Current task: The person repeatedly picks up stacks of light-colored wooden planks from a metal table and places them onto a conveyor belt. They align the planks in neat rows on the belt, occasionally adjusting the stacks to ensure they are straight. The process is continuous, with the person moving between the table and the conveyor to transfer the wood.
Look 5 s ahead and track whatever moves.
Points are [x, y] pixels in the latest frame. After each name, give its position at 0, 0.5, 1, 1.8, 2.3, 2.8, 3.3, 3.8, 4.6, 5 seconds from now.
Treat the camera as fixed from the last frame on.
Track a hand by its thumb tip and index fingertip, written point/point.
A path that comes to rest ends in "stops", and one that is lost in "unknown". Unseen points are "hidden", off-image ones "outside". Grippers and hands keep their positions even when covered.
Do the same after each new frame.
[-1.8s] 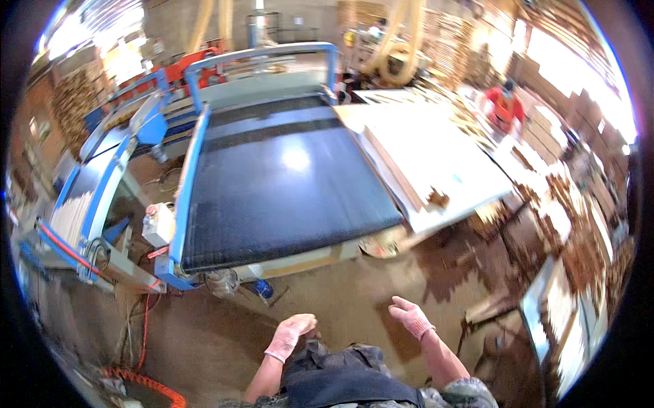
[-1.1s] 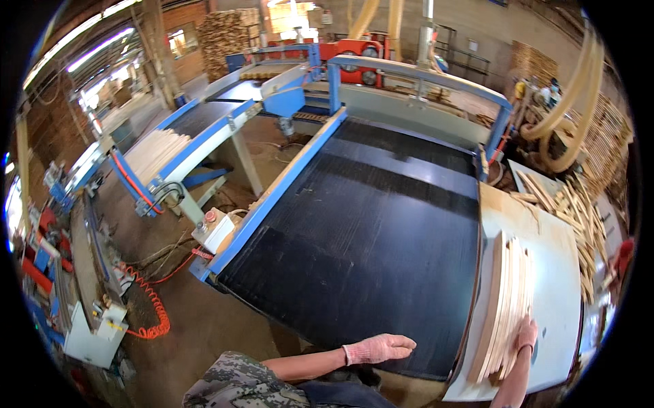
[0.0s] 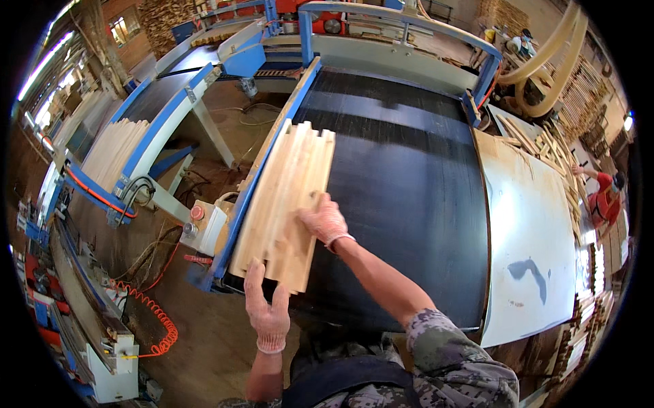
narrow bundle of light wooden planks: [287, 204] [276, 195] stops
wide bundle of light wooden planks: hidden outside outside outside outside outside outside outside outside [526, 396]
left hand: [283, 287]/[263, 265] [359, 324]/[363, 308] [436, 362]/[438, 354] [461, 349]/[455, 348] [514, 377]/[517, 374] [516, 395]/[514, 388] [530, 388]/[522, 388] [528, 393]/[528, 380] outside/[500, 401] [523, 394]/[520, 384]
right hand: [304, 212]/[327, 200] [348, 309]/[347, 310] outside outside outside outside unknown

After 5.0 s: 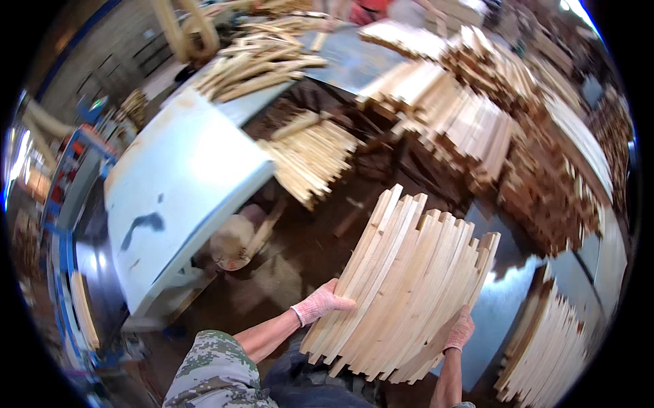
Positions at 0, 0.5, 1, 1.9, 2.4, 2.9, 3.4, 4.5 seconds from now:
wide bundle of light wooden planks: [401, 289] [214, 232] [157, 238] [88, 278] [88, 281] [84, 275] stops
left hand: [356, 307]/[351, 288] [175, 269]/[185, 256] [128, 254]/[142, 253] [91, 290]/[84, 295] [86, 303]/[80, 305] [101, 253]/[108, 246] [250, 276]/[265, 273] [365, 117]/[361, 118]
right hand: [467, 305]/[456, 317] [301, 191]/[318, 208] [198, 190]/[222, 183] [98, 265]/[106, 250] [95, 284]/[99, 276] [135, 283]/[139, 275] [309, 303]/[309, 294] [411, 118]/[428, 123]

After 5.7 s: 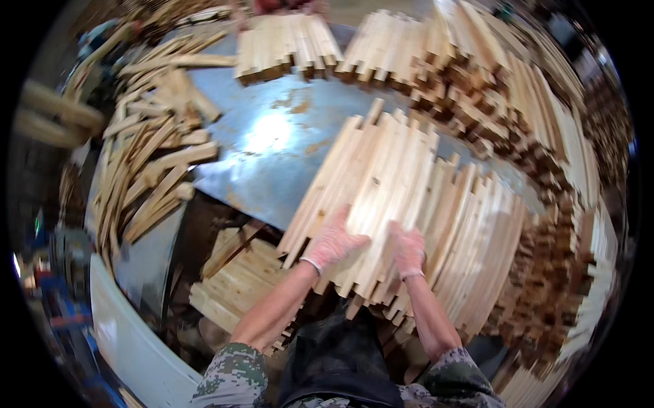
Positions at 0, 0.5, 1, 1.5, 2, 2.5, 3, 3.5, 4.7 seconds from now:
small bundle of light wooden planks: [366, 202] [224, 289] [169, 392] outside outside outside [152, 407] [152, 401] [152, 401]
left hand: [368, 240]/[346, 207] [249, 340]/[216, 305] outside/[176, 403] outside outside outside outside unknown
right hand: [391, 227]/[399, 227] [270, 297]/[275, 276] [186, 401]/[181, 385] outside/[160, 403] outside outside/[145, 403] outside/[142, 399] [151, 402]/[143, 393] outside

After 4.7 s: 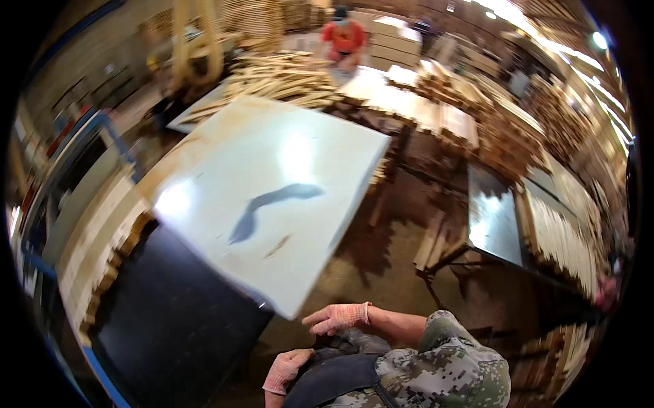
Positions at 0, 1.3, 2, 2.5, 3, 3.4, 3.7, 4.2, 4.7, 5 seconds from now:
wide bundle of uneven light wooden planks: hidden [411, 112] [411, 112] [411, 112] [411, 112] [413, 111] [418, 101] [419, 101] [416, 105] [418, 99]
left hand: [308, 352]/[313, 353] [429, 179]/[424, 185] [415, 151]/[412, 158] [385, 125]/[375, 130] [379, 123]/[376, 129] [379, 119]/[376, 125] [379, 108]/[379, 114] [383, 112]/[383, 118] [388, 108]/[387, 114] [392, 103]/[392, 110]
right hand: [317, 325]/[308, 317] [443, 231]/[443, 233] [428, 160]/[426, 164] [422, 142]/[422, 155] [426, 151]/[422, 162] [429, 150]/[421, 158] [440, 135]/[431, 140] [441, 127]/[434, 129] stops

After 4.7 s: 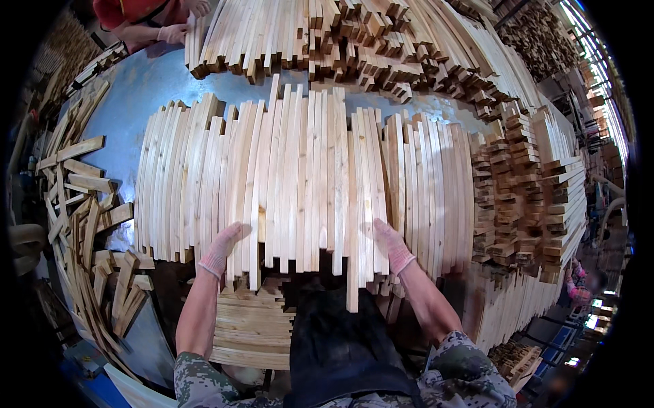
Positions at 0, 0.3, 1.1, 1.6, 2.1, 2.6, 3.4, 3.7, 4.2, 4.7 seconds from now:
wide bundle of uneven light wooden planks: [307, 187] [308, 204] [302, 231] [267, 337] outside outside outside outside outside outside
left hand: [238, 225]/[246, 225] [242, 241]/[249, 237] [245, 282]/[247, 261] outside/[251, 379] outside outside outside outside outside outside
right hand: [375, 219]/[362, 220] [379, 236]/[368, 237] [388, 258]/[365, 246] [394, 293]/[360, 278] outside outside outside outside outside outside

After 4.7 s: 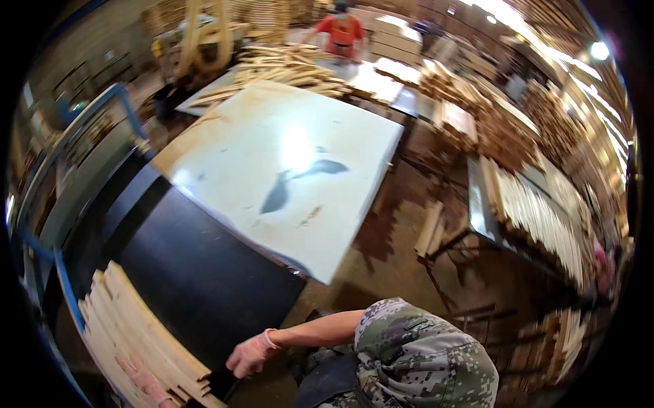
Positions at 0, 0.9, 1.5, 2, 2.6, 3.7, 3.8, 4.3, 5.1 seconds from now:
wide bundle of uneven light wooden planks: [138, 342] hidden hidden hidden hidden hidden hidden hidden [150, 351]
wide bundle of light wooden planks: [519, 209] [519, 209] [519, 209] [519, 209] [518, 206] [515, 203] [516, 204] [519, 211] [450, 168]
left hand: [131, 358]/[122, 358] [348, 293]/[344, 298] [414, 218]/[413, 218] [487, 206]/[486, 208] [501, 213]/[496, 212] [490, 194]/[485, 202] [490, 196]/[485, 205] [500, 209]/[495, 213] [444, 183]/[426, 179]
right hand: [244, 375]/[249, 371] [436, 303]/[435, 309] [471, 283]/[468, 288] [522, 252]/[525, 263] [531, 252]/[531, 259] [529, 227]/[527, 227] [530, 230]/[527, 229] [526, 246]/[522, 247] [484, 172]/[484, 176]

